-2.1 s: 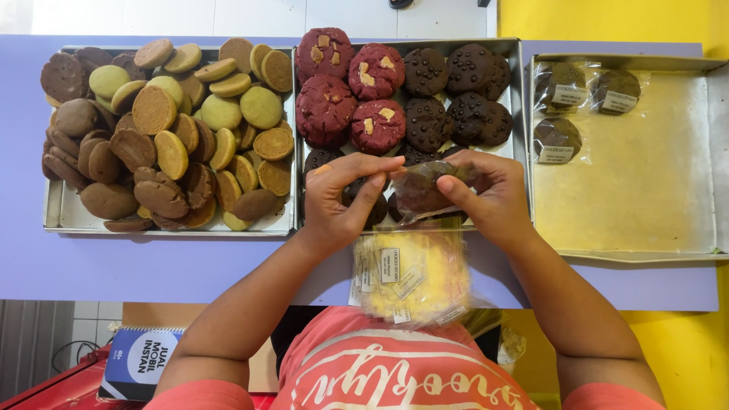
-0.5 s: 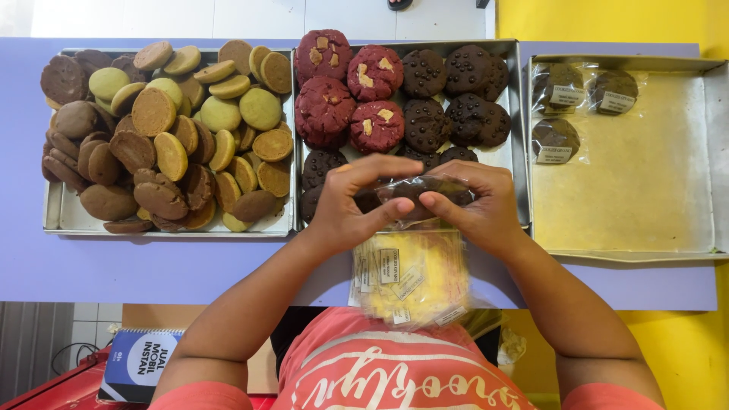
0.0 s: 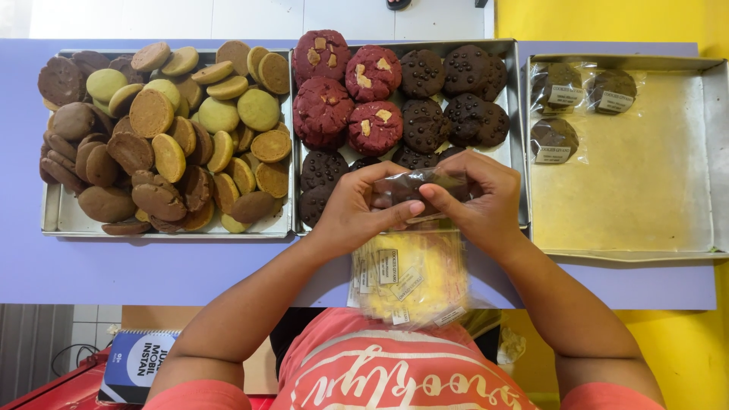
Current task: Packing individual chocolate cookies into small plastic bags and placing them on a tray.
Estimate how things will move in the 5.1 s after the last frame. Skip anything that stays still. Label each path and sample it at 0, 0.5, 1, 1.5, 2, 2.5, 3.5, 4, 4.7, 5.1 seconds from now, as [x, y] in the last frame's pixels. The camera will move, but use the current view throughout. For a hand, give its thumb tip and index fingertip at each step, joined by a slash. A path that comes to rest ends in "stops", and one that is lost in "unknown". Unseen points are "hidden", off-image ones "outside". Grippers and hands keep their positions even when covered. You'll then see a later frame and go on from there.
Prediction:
dark cookie in clear labeled bag: [421, 189] [421, 190] [419, 191] [418, 191] [420, 195] [420, 187] [431, 167] [447, 150] [447, 154] [441, 159]
left hand: [419, 207]/[419, 181] [417, 203]/[415, 186] [416, 206]/[413, 193] [415, 206]/[411, 191] [417, 207]/[408, 194] [412, 200]/[404, 191] [419, 204]/[413, 172] [409, 192]/[414, 177] [408, 192]/[404, 191] [414, 193]/[412, 186]
right hand: [423, 181]/[437, 180] [454, 154]/[451, 172] [436, 168]/[441, 174] [435, 171]/[441, 176] [449, 174]/[464, 177] [461, 181]/[459, 137] [437, 170]/[440, 151] [458, 153]/[462, 141] [457, 156]/[462, 144] [449, 163]/[456, 150]

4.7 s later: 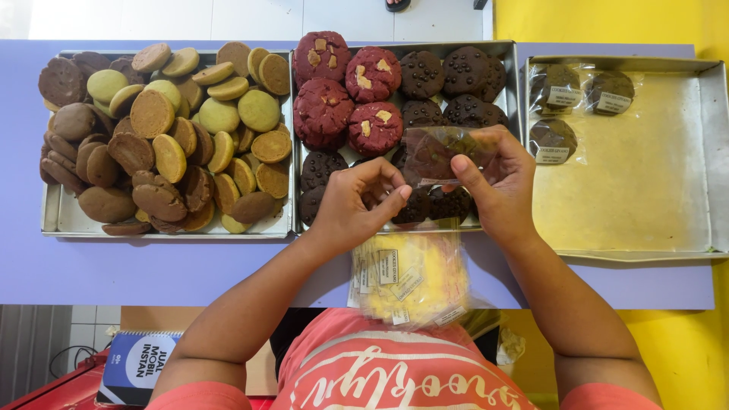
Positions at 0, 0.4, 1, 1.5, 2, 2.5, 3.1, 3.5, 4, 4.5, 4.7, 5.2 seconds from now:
dark cookie in clear labeled bag: [447, 154] [441, 159] [445, 158] [453, 148] [444, 159] [429, 175] stops
left hand: [408, 192]/[404, 191] [413, 193]/[412, 186] [407, 193]/[406, 194] [404, 190]/[400, 194] [383, 169]/[368, 147] [397, 171]/[398, 156] [383, 162]/[386, 171] [379, 164]/[386, 175] stops
right hand: [457, 156]/[461, 144] [449, 163]/[456, 150] [454, 161]/[460, 148] [465, 152]/[469, 143] [452, 162]/[459, 152] [430, 183]/[439, 165] stops

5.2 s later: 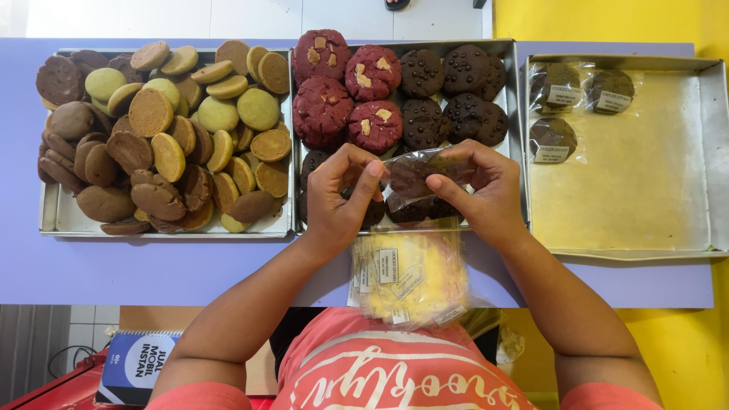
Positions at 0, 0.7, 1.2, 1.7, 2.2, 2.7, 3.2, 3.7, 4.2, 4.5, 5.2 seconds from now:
dark cookie in clear labeled bag: [427, 174] [427, 174] [555, 122] [647, 101] [621, 87] [619, 87] stops
small clear labeled plastic bag: hidden hidden hidden hidden hidden hidden hidden [418, 232] [429, 197] [409, 158] [421, 194]
small clear plastic bag: hidden hidden hidden hidden hidden hidden [478, 302] [477, 304] [493, 283] [418, 274] hidden
left hand: [376, 161]/[381, 174] [375, 162]/[380, 175] [369, 159]/[372, 166] [372, 160]/[375, 169] [429, 237]/[411, 226] [413, 265]/[435, 208] [408, 248]/[437, 190] [408, 244]/[442, 188] [407, 198]/[396, 154] [367, 156]/[351, 119] [391, 186]/[410, 183]
right hand: [432, 177]/[439, 160] [429, 177]/[437, 161] [583, 129]/[601, 105] [673, 86]/[677, 102] [633, 67]/[640, 90] [574, 59]/[611, 32] [496, 304]/[533, 286] [479, 322]/[499, 301] [502, 274]/[496, 264] [418, 248]/[420, 230] [432, 171]/[435, 174]

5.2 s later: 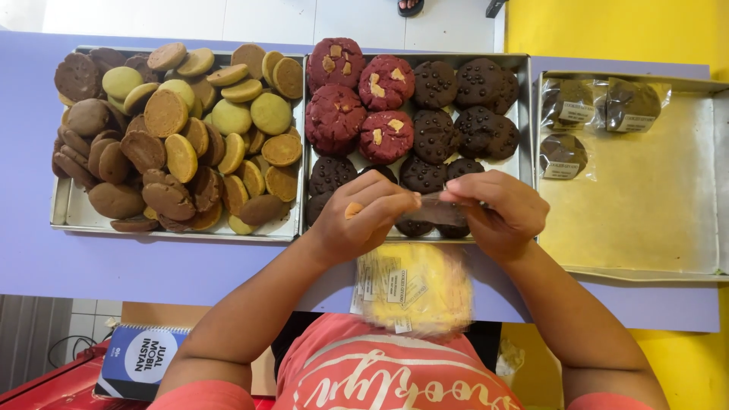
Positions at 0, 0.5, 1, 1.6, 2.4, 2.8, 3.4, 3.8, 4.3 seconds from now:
small clear labeled plastic bag: [433, 208] [435, 212] [424, 210] [425, 195] [419, 178] [422, 191] [418, 181] [418, 189] [416, 199]
left hand: [404, 200]/[423, 198] [423, 203]/[432, 199] [417, 200]/[421, 191] [414, 190]/[417, 189] [401, 178]/[404, 165] [395, 176]/[404, 173] [384, 176]/[395, 159] [389, 175]/[391, 150] [365, 180]/[396, 155]
right hand: [444, 186]/[447, 189] [454, 205]/[453, 201] [436, 199]/[435, 200] [438, 192]/[435, 186] [443, 192]/[437, 194] [421, 207]/[410, 187] [439, 200]/[413, 185] [418, 199]/[408, 185] [417, 200]/[403, 194]

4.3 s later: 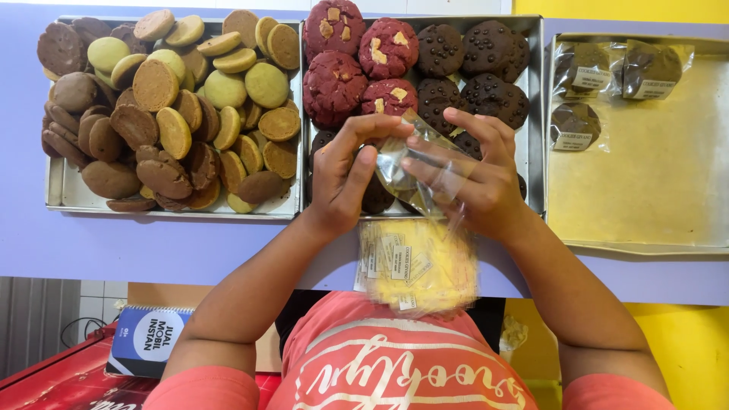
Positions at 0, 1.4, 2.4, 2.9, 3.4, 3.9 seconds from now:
small clear labeled plastic bag: [421, 169] [400, 120] [408, 125] [406, 136] [408, 135] [425, 139]
small dark chocolate chip cookie: hidden [505, 191] [508, 172] [463, 147] [455, 151] [446, 152]
left hand: [368, 147]/[401, 120] [369, 126]/[371, 126] [378, 131]/[382, 129] [390, 136]/[396, 134] [383, 135]/[392, 131] [400, 150]/[410, 141]
right hand: [423, 171]/[407, 165] [502, 179]/[508, 159] [510, 182]/[505, 169] [470, 163]/[475, 160] [466, 162]/[451, 173] [464, 167]/[448, 177]

